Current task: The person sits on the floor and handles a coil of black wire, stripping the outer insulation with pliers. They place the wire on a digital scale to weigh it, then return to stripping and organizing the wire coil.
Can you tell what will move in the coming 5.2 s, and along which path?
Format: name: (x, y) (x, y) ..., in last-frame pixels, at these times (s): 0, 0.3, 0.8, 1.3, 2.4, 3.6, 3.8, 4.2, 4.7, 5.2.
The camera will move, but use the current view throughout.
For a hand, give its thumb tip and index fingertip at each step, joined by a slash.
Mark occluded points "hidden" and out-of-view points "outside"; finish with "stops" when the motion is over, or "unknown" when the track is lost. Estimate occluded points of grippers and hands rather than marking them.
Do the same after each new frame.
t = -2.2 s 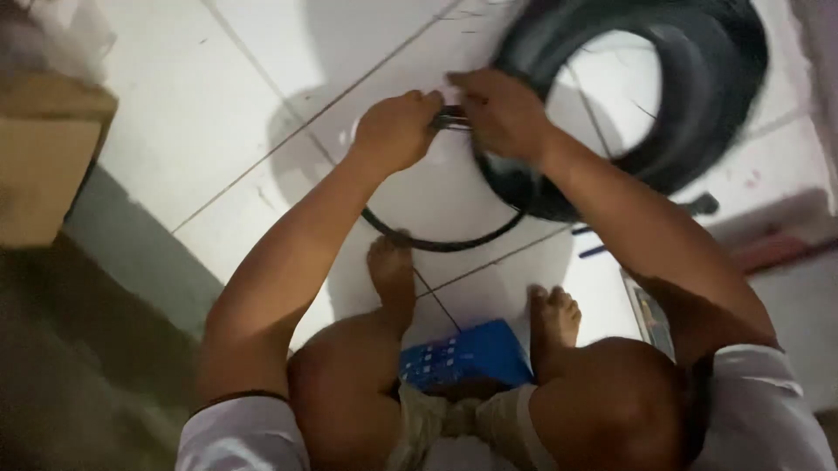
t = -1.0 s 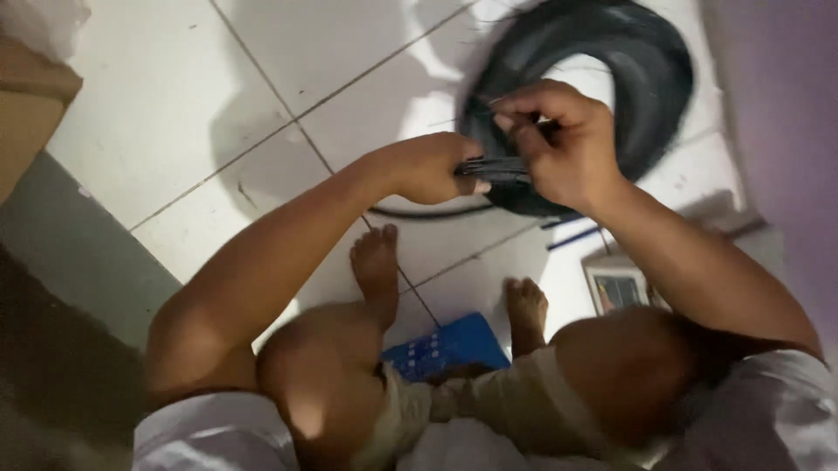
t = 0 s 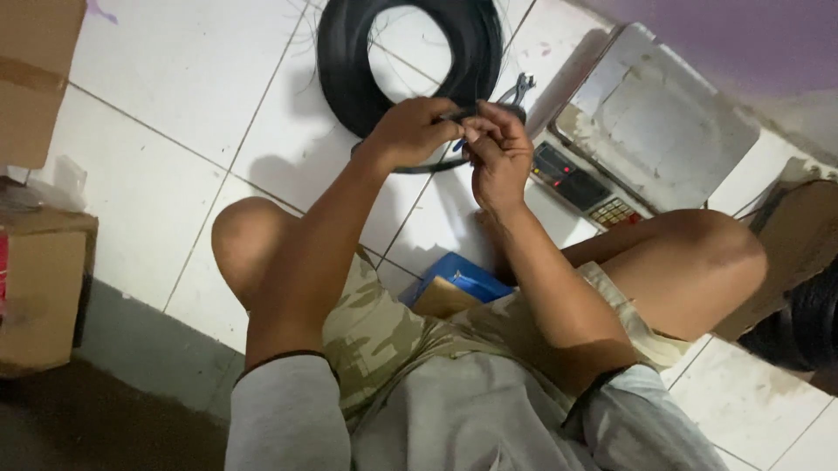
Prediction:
small coil of black wire: (440, 139) (418, 133) (406, 133) (409, 135) (415, 129) (416, 138) (411, 139) (404, 140) (413, 137) (407, 141)
left hand: (457, 131)/(459, 129) (444, 123)/(445, 144) (423, 100)/(408, 130) (425, 112)/(409, 136) (419, 135)/(410, 109) (430, 141)/(425, 125) (423, 143)/(418, 124) (421, 143)/(423, 128) (431, 134)/(421, 123) (425, 131)/(413, 125)
right hand: (469, 132)/(485, 104) (456, 135)/(462, 112) (433, 140)/(430, 131) (423, 141)/(421, 141) (425, 142)/(416, 148) (436, 139)/(447, 128) (435, 141)/(430, 153) (445, 115)/(428, 112) (446, 110)/(441, 96) (439, 96)/(437, 92)

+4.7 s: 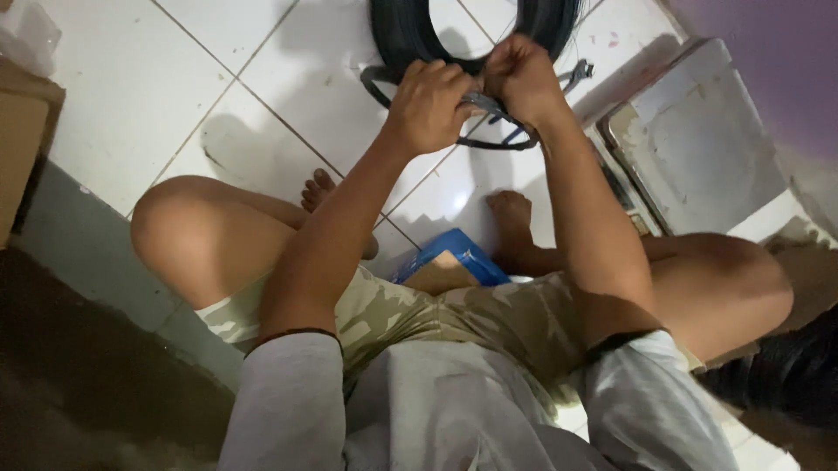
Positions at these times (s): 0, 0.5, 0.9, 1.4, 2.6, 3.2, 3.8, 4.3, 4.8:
small coil of black wire: (453, 107) (447, 111) (447, 117) (448, 151) (451, 126) (448, 120) stops
left hand: (474, 108)/(466, 93) (470, 104)/(459, 94) (466, 106)/(442, 104) (423, 139)/(440, 128) (461, 130)/(470, 112) (460, 118)/(451, 107) (453, 121)/(447, 111) (458, 125)/(448, 121) (450, 108)/(443, 110)
right hand: (493, 83)/(492, 67) (490, 66)/(489, 61) (479, 99)/(479, 91) (460, 145)/(461, 115) (474, 143)/(479, 137) (471, 119)/(469, 110) (457, 133)/(465, 106) (470, 132)/(468, 119) (466, 126)/(470, 82)

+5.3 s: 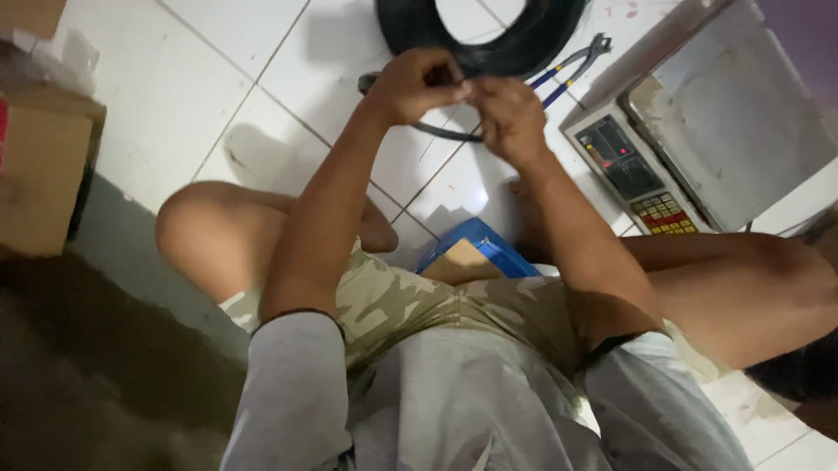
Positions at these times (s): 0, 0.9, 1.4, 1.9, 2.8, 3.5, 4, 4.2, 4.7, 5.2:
small coil of black wire: (450, 106) (452, 112) (451, 113) (452, 125) (454, 102) (458, 105) (456, 104) (452, 100) (453, 91) (431, 97)
left hand: (467, 96)/(457, 90) (475, 110)/(470, 77) (467, 119)/(468, 95) (471, 113)/(473, 60) (463, 112)/(474, 81) (467, 97)/(463, 88) (459, 91)/(457, 89) (459, 88)/(458, 89) (454, 91)/(451, 72) (425, 105)/(430, 78)
right hand: (483, 99)/(465, 89) (477, 105)/(483, 87) (481, 105)/(482, 97) (474, 105)/(476, 98) (483, 102)/(493, 100) (478, 106)/(486, 97) (483, 100)/(475, 86) (481, 99)/(474, 87) (483, 101)/(492, 58) (474, 104)/(481, 92)

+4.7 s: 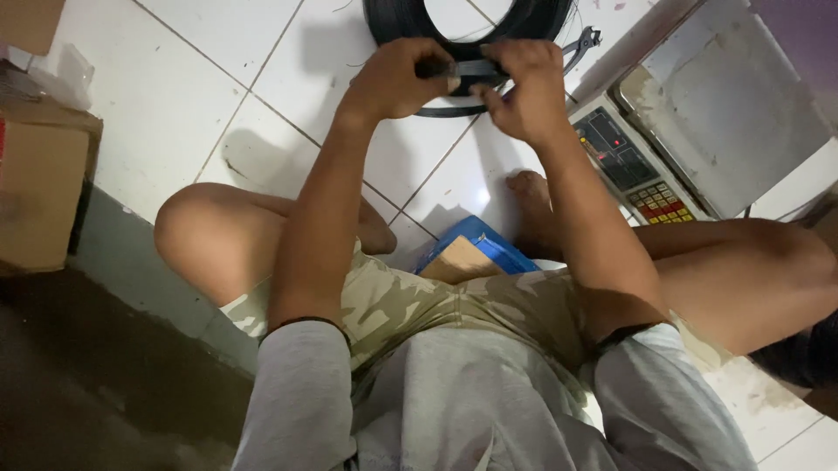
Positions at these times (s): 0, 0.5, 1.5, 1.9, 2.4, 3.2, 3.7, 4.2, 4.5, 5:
small coil of black wire: (448, 86) (426, 94) (419, 105) (411, 103) (406, 98) (415, 133) (461, 65) (736, 123) (816, 150) (792, 160)
left hand: (449, 86)/(445, 68) (421, 101)/(425, 75) (430, 86)/(417, 98) (430, 82)/(416, 102) (427, 111)/(417, 79) (429, 136)/(425, 152) (478, 147)/(478, 142) (654, 179)/(636, 182) (697, 215)/(690, 217) (660, 219)/(702, 195)
right hand: (479, 95)/(485, 51) (470, 99)/(477, 87) (448, 101)/(436, 78) (440, 110)/(447, 99) (432, 109)/(426, 76) (433, 142)/(440, 146) (499, 139)/(499, 135) (668, 193)/(668, 169) (708, 231)/(707, 217) (700, 237)/(747, 207)

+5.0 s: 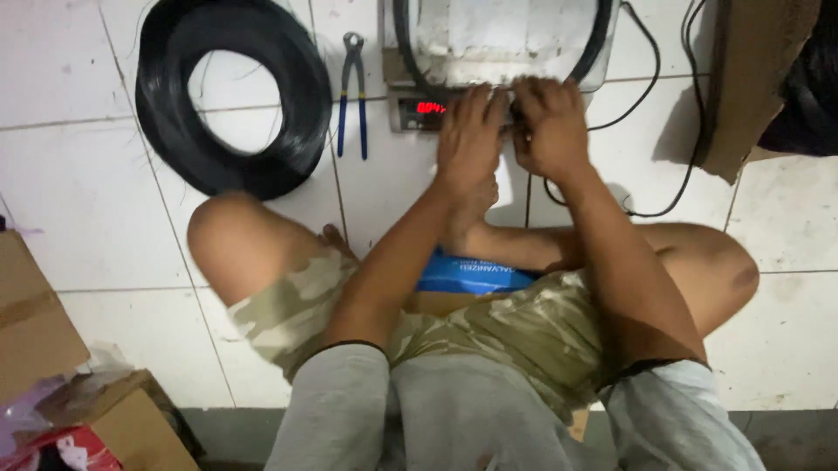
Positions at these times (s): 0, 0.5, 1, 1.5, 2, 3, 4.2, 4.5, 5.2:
small coil of black wire: (503, 20) (504, 17) outside outside outside (507, 5) (557, 6) outside outside
left hand: (498, 133)/(499, 91) (510, 127)/(505, 82) (503, 138)/(503, 91) (501, 128)/(504, 79) (496, 126)/(496, 107) (478, 102)/(459, 90) (494, 105)/(479, 95) (563, 66)/outside outside
right hand: (519, 126)/(516, 79) (518, 126)/(530, 78) (517, 133)/(525, 85) (510, 124)/(518, 79) (511, 120)/(513, 97) (493, 105)/(534, 68) (544, 125)/(589, 121) (640, 108)/(746, 83) (745, 41)/outside

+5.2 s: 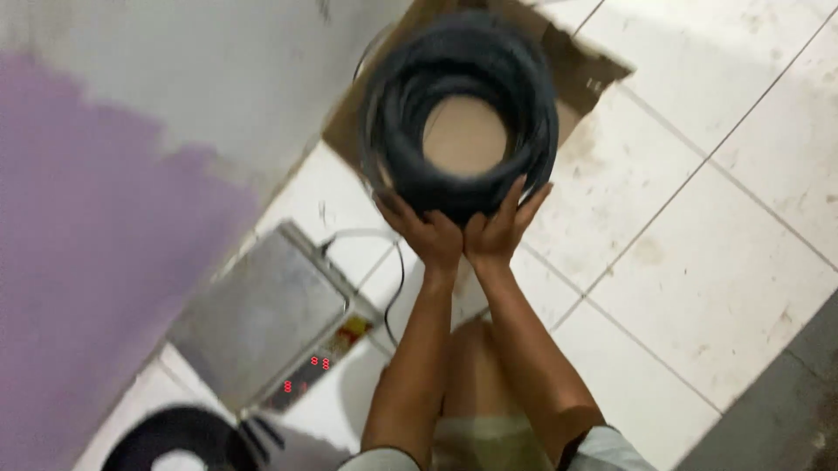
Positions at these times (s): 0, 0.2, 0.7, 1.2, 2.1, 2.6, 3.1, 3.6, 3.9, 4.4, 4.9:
small coil of black wire: (458, 118) (465, 122) (467, 124) (471, 140) (489, 111) (489, 111) hidden hidden hidden hidden hidden
left hand: (425, 212)/(387, 189) (425, 207)/(386, 180) (460, 191)/(420, 159) (465, 192)/(442, 162) (443, 198)/(437, 179) (408, 289)/(372, 270) outside outside outside outside outside
right hand: (490, 208)/(519, 173) (488, 210)/(525, 172) (484, 207)/(511, 170) (483, 199)/(518, 172) (482, 199)/(478, 181) (401, 270)/(394, 255) (330, 461)/(306, 450) outside outside outside outside

